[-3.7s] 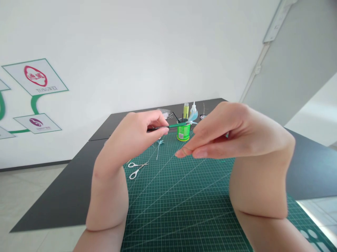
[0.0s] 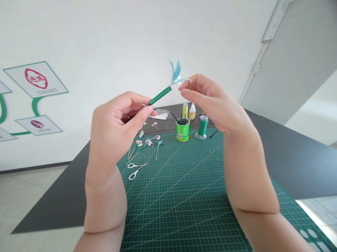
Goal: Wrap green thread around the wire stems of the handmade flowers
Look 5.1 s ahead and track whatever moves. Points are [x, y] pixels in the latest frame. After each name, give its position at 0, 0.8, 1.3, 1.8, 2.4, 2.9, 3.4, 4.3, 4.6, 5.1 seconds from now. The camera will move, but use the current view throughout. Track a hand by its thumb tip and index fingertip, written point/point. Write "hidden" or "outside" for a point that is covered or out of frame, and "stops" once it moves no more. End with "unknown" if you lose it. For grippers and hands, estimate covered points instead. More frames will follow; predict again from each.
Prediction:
black stick with green-wrapped stem and light blue flower: [154, 101] [157, 100] [175, 126] [179, 135] [177, 136] [175, 132] [159, 128] [159, 146] [160, 152] [162, 156]
left hand: [154, 108]/[153, 106] [155, 107]/[156, 107] [173, 130]/[170, 134] [174, 137]/[174, 141] [172, 138]/[171, 143] [168, 136]/[169, 137] [157, 130]/[159, 134] [159, 148]/[158, 148] [163, 153]/[161, 152] [162, 157]/[163, 157]
right hand: [182, 93]/[176, 95] [169, 108]/[163, 117] [182, 95]/[176, 103] [179, 94]/[175, 100] [179, 96]/[174, 101] [174, 103]/[173, 109] [178, 97]/[173, 106] [183, 119]/[178, 117] [183, 132]/[175, 133] [178, 140]/[176, 137]

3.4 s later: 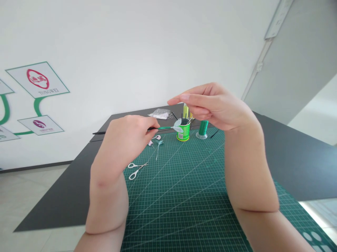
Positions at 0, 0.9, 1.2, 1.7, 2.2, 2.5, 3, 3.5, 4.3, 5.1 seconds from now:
black stick with green-wrapped stem and light blue flower: [158, 129] [158, 146] [160, 152] [162, 156] [158, 152] [159, 153] [164, 161] [162, 158] [164, 160] [164, 154]
left hand: [156, 130]/[159, 134] [159, 148]/[158, 148] [162, 153]/[161, 152] [162, 157]/[163, 157] [159, 153]/[160, 153] [160, 154]/[160, 154] [164, 162]/[165, 163] [163, 160]/[163, 161] [165, 162]/[166, 162] [167, 155]/[164, 157]
right hand: [177, 98]/[172, 106] [183, 119]/[177, 117] [183, 132]/[175, 133] [178, 140]/[176, 137] [176, 140]/[179, 153] [178, 137]/[187, 146] [185, 131]/[192, 140] [186, 138]/[194, 143] [179, 142]/[181, 148] [164, 160]/[164, 161]

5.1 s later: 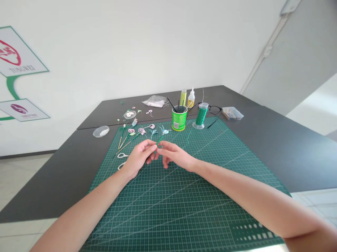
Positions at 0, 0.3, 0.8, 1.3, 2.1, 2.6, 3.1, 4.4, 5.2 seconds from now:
black stick with green-wrapped stem and light blue flower: [156, 144] [154, 144] [145, 137] [145, 137] [149, 135] [151, 136] [153, 143] [162, 153] [157, 144]
left hand: [159, 145]/[157, 147] [156, 144]/[154, 145] [147, 137]/[146, 140] [148, 137]/[146, 139] [151, 136]/[150, 138] [152, 139]/[152, 138] [154, 143]/[153, 144] [162, 154]/[162, 156] [156, 146]/[157, 147]
right hand: [156, 150]/[156, 151] [159, 152]/[157, 153] [175, 140]/[173, 139] [182, 136]/[172, 135] [157, 134]/[154, 136] [156, 138]/[153, 139] [154, 144]/[156, 148] [162, 132]/[159, 134] [160, 144]/[160, 144]

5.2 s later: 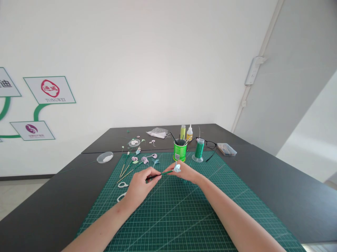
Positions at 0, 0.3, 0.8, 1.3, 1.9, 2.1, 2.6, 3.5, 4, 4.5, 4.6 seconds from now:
black stick with green-wrapped stem and light blue flower: [161, 174] [157, 170] [154, 167] [154, 166] [156, 173] [158, 178] [164, 187] [162, 180] [162, 180] [161, 177] [158, 174]
left hand: [160, 176]/[161, 177] [156, 172]/[158, 172] [155, 171]/[154, 169] [157, 169]/[154, 169] [157, 176]/[156, 176] [158, 180]/[159, 183] [164, 189]/[164, 191] [162, 182]/[162, 182] [163, 182]/[163, 182] [161, 180]/[161, 179] [159, 177]/[158, 176]
right hand: [164, 174]/[163, 175] [164, 181]/[161, 183] [172, 156]/[174, 161] [156, 172]/[153, 169] [157, 177]/[157, 182] [160, 176]/[158, 179] [164, 167]/[162, 167] [163, 174]/[164, 175] [163, 175]/[164, 177] stops

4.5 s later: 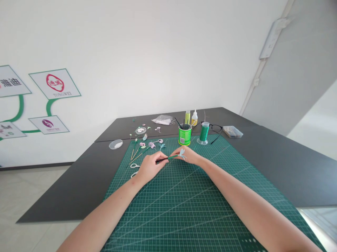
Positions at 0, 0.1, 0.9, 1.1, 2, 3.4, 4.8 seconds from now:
black stick with green-wrapped stem and light blue flower: [167, 158] [165, 156] [161, 156] [164, 160] [169, 165] stops
left hand: [167, 161]/[167, 160] [165, 158]/[164, 157] [162, 158]/[161, 159] [165, 161]/[165, 163] [169, 168]/[168, 169] stops
right hand: [169, 159]/[171, 160] [169, 159]/[169, 160] [169, 167]/[167, 169] [170, 162]/[167, 164] [169, 154]/[166, 154] [168, 154]/[165, 154] [170, 148]/[167, 148]

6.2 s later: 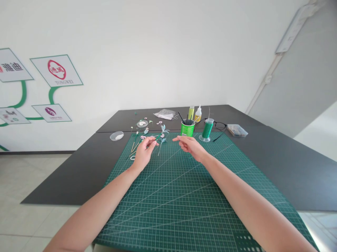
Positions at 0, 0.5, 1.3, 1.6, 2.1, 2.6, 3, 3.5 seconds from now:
black stick with green-wrapped stem and light blue flower: [156, 140] [161, 143] [160, 145] [163, 153] [172, 163] [173, 164] [173, 161] [172, 161]
left hand: [156, 141]/[157, 141] [162, 146]/[162, 146] [160, 147]/[160, 147] [165, 155]/[164, 156] [172, 165]/[171, 166] [173, 165]/[173, 167] [171, 162]/[172, 164] [171, 162]/[174, 161]
right hand: [176, 136]/[173, 141] [168, 145]/[166, 138] [165, 152]/[162, 155] [167, 149]/[163, 151] [171, 143]/[167, 143] [173, 142]/[170, 143] stops

